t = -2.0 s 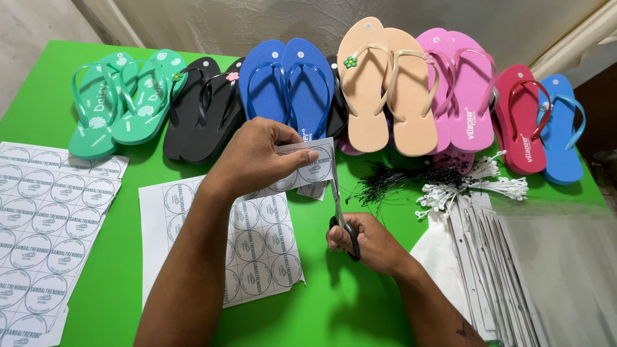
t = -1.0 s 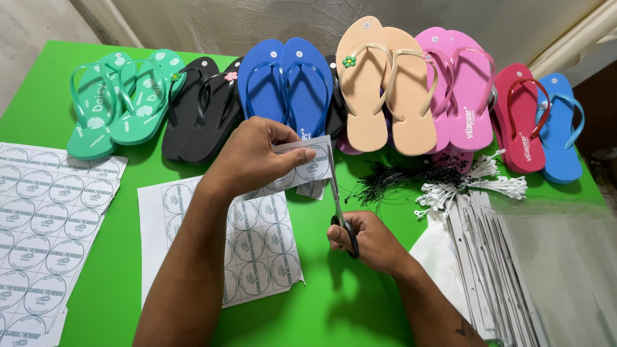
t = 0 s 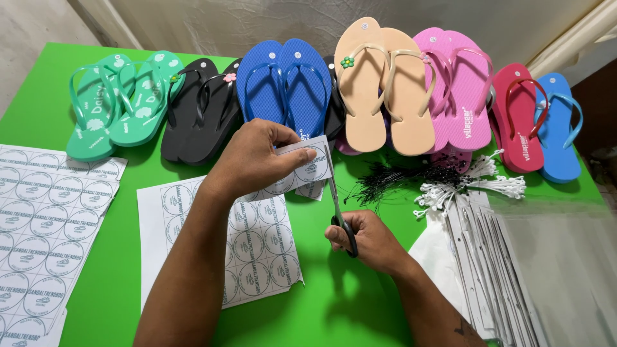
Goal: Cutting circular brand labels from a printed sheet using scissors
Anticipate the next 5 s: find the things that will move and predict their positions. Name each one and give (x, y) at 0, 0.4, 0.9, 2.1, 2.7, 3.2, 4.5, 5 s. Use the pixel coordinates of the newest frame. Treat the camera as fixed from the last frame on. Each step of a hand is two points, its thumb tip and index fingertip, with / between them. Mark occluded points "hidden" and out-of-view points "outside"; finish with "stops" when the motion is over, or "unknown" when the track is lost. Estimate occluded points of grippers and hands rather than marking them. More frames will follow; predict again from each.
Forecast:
black-handled scissors: (337, 208) (336, 209) (338, 210) (356, 191) (399, 183) (416, 184) (334, 210) (334, 210)
strip of printed labels: (285, 171) (285, 171) (287, 180) (286, 181) (311, 194) (313, 183) (295, 163) (295, 165)
left hand: (306, 156)/(306, 152) (305, 157)/(307, 154) (311, 164)/(312, 160) (311, 162)/(312, 160) (340, 184)/(337, 181) (323, 180)/(324, 177) (305, 158)/(305, 153) (307, 161)/(307, 154)
right hand: (323, 227)/(335, 247) (322, 228)/(334, 247) (324, 228)/(336, 246) (337, 205)/(342, 229) (354, 197)/(358, 199) (372, 187)/(373, 192) (324, 233)/(323, 249) (322, 232)/(324, 250)

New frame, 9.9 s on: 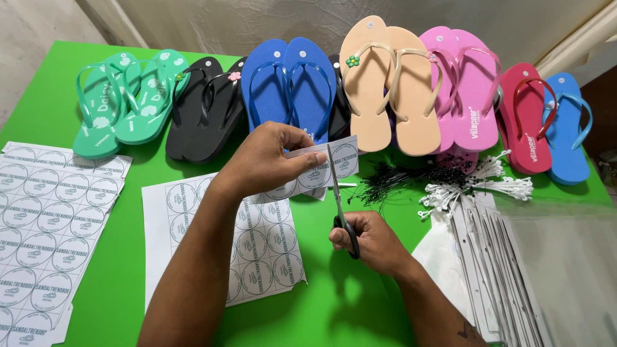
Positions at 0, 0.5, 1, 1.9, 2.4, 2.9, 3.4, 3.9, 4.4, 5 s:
black-handled scissors: (340, 206) (340, 207) (350, 199) (411, 179) (393, 179) (420, 180) (410, 179) (417, 186) (423, 188) (360, 188)
strip of printed labels: (299, 173) (292, 182) (281, 189) (258, 209) stops
square paper label with round logo: hidden (347, 161) (333, 197) (340, 199) (336, 208) (343, 226) (337, 193) (351, 181) (355, 182) (334, 130)
square paper label with round logo: (316, 194) (316, 194) hidden hidden (338, 224) (331, 216) (324, 207) stops
left hand: (319, 158)/(320, 155) (320, 163)/(322, 162) (309, 172)/(309, 170) (333, 210)/(320, 186) (324, 218)/(324, 190) (327, 223)/(334, 212) (343, 189)/(342, 187) (354, 181)/(343, 175) (346, 186)/(342, 182) (340, 134)/(337, 135)
right hand: (325, 229)/(337, 248) (326, 230)/(337, 247) (332, 215)/(340, 237) (389, 175)/(371, 189) (378, 178)/(357, 192) (394, 176)/(377, 182) (357, 193)/(378, 180) (361, 190)/(385, 180) (365, 188)/(388, 176) (345, 209)/(334, 219)

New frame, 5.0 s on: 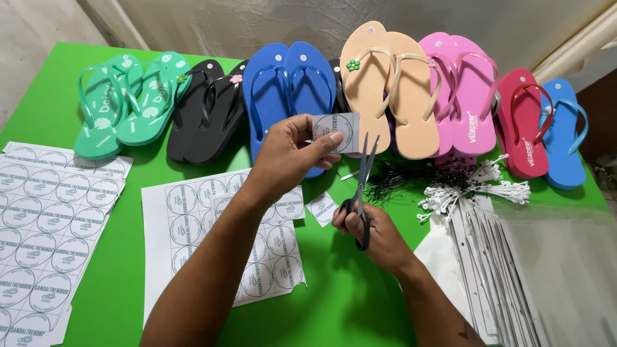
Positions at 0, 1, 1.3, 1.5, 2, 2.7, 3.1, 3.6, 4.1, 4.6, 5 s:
black-handled scissors: (360, 191) (353, 199) stops
square paper label with round logo: (335, 133) (340, 142) (340, 141) (340, 142) (340, 143) (338, 141) (337, 141) (337, 141) (337, 140) (331, 143) (336, 148)
right hand: (345, 212)/(334, 221) (338, 217)/(339, 235) (339, 217)/(339, 236) (339, 216)/(340, 236) (339, 216)/(341, 236) (339, 217)/(342, 238) stops

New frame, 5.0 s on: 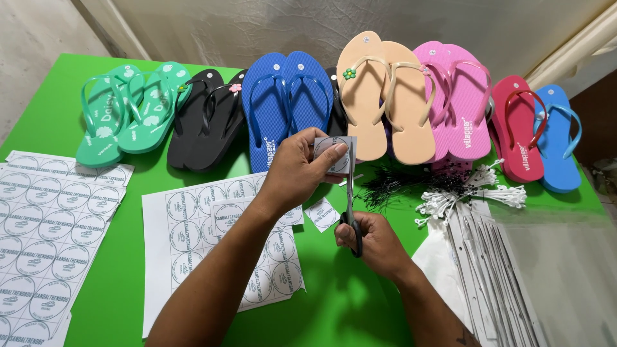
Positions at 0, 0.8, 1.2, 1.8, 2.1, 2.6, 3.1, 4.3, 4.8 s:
black-handled scissors: (350, 202) (352, 202) (351, 203) (350, 203) (351, 203) (351, 204) (351, 204) (392, 175) (374, 180)
square paper label with round logo: (334, 155) (335, 155) (334, 156) (332, 156) (334, 160) (334, 159) (335, 161) (353, 187) (343, 205)
left hand: (343, 147)/(339, 151) (345, 148)/(340, 152) (344, 149)/(340, 151) (343, 147)/(339, 148) (346, 151)/(343, 151) (346, 152)/(343, 151) (346, 152)/(343, 151) (345, 181)/(347, 178) (338, 194)/(340, 192)
right hand: (333, 224)/(339, 242) (335, 224)/(341, 242) (335, 224)/(342, 242) (333, 224)/(341, 243) (334, 223)/(341, 241) (334, 224)/(341, 241) (334, 222)/(339, 241) (364, 192)/(386, 187) (353, 201)/(376, 193)

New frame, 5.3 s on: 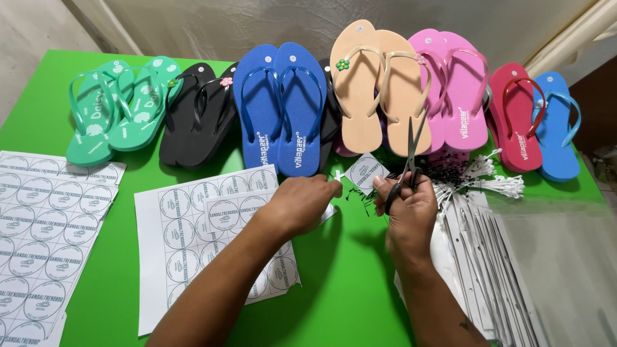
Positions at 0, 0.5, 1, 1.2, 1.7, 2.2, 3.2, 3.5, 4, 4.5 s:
black-handled scissors: (409, 166) (404, 164) (364, 173) (343, 182) (341, 191) (361, 177) (382, 167) (385, 170) (365, 179) (367, 182)
strip of printed labels: (243, 210) (243, 210) (243, 210) (243, 210) (248, 210) (248, 208) (252, 210) (265, 209) (256, 206) (251, 221)
square paper label with round logo: (367, 173) (370, 173) (336, 194) (324, 214) (322, 220) (322, 220) (316, 200) stops
square paper label with round logo: (326, 212) (327, 225) (321, 225) (321, 225) hidden hidden hidden hidden hidden hidden
left hand: (318, 206)/(332, 194) (326, 209)/(320, 201) (326, 191)/(317, 193) (291, 188)/(289, 184) (284, 200)/(282, 187) (291, 214)/(291, 197) (374, 226)/(334, 197) (287, 213)/(276, 181) (289, 217)/(275, 180) (279, 209)/(279, 200)
right hand: (377, 176)/(401, 178) (378, 180)/(402, 175) (348, 195)/(370, 179) (338, 212)/(356, 192) (334, 216)/(352, 199) (345, 202)/(369, 191) (364, 185)/(386, 182) (358, 183)/(379, 182) (340, 192)/(358, 188) (342, 192)/(357, 189)

